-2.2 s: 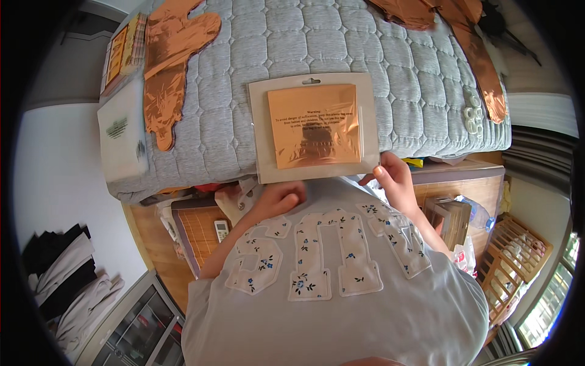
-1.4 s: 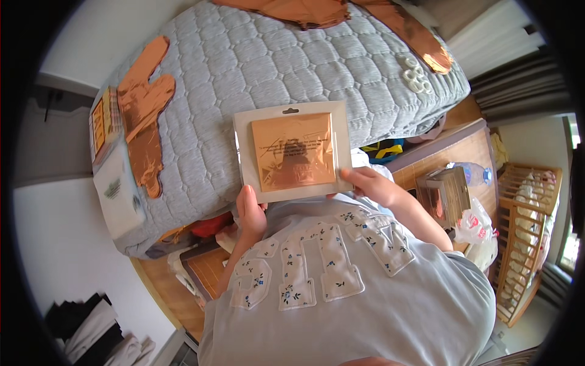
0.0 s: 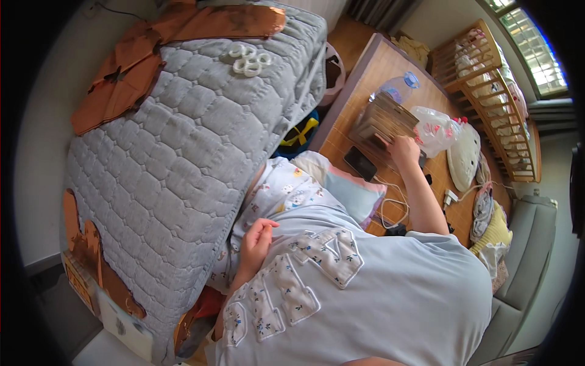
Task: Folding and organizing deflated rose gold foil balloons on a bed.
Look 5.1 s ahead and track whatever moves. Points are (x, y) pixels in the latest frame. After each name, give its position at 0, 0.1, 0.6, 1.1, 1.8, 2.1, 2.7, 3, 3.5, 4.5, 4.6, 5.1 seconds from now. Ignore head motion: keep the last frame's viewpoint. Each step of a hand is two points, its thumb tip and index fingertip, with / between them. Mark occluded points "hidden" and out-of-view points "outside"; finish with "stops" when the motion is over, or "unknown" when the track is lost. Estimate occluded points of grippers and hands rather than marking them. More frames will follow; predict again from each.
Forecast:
red plastic bag: (209, 302) (209, 302) (209, 302) (209, 302) (208, 312) (212, 309) (210, 308) (208, 308) (213, 303) (215, 305) (216, 306) (221, 296)
left hand: (270, 228)/(276, 226) (273, 229)/(271, 214) (253, 271)/(250, 263) (240, 285)/(238, 279) (210, 303)/(214, 306) (216, 301)/(216, 301) (217, 303)/(216, 295) (220, 303)/(212, 307) (222, 297)/(224, 297) (231, 298)/(231, 295) (232, 299)/(232, 296) (231, 301)/(231, 300)
right hand: (393, 143)/(394, 143) (359, 143)/(359, 141) (254, 289)/(247, 297) (235, 287)/(229, 297) (233, 285)/(223, 290) (227, 291)/(207, 292) (216, 304)/(216, 304) (214, 305)/(220, 303) (214, 302)/(224, 298) (209, 305)/(209, 306) (211, 305)/(209, 306) (238, 304)/(232, 310)

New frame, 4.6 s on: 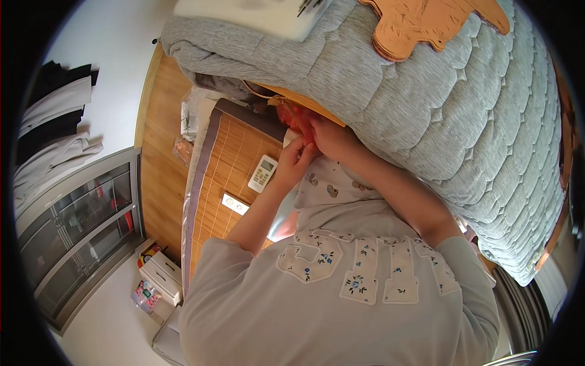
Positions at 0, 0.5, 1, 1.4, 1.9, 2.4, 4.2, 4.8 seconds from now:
rose gold F-shaped foil balloon: (422, 16) (422, 16) (422, 16) (422, 16) (422, 16) outside outside outside
red plastic bag: (295, 120) (310, 126) (343, 140) stops
left hand: (311, 147)/(314, 145) (307, 144)/(307, 143) (362, 139)/(363, 128) (394, 50)/(363, 4) (385, 39)/(361, 5) (380, 41)/(360, 13) (380, 41)/(364, 16) (371, 48)/(362, 24)
right hand: (307, 121)/(299, 113) (336, 187)/(320, 171) unknown

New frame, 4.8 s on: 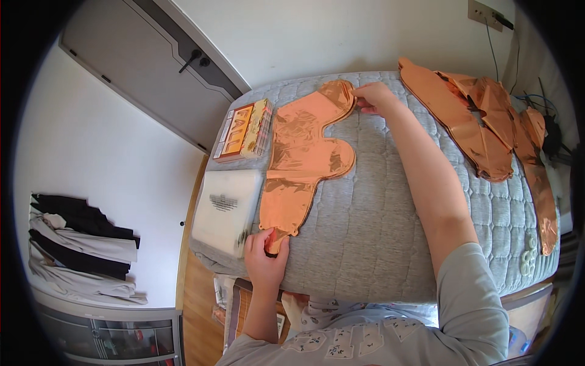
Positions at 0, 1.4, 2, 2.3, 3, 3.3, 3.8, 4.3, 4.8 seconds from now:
rose gold F-shaped foil balloon: (298, 160) (355, 155) (427, 69) (457, 113) (501, 181) (469, 146) (289, 136) (291, 151) (302, 152)
left hand: (284, 240)/(272, 231) (288, 235)/(273, 226) (293, 239)/(276, 230) (292, 238)/(272, 225) (452, 232)/(449, 173) (423, 228)/(424, 200) (251, 163)/(252, 146) (269, 160)/(260, 142) (276, 165)/(272, 145)
right hand: (351, 92)/(354, 93) (379, 39)/(378, 47) (497, 4)/outside unknown

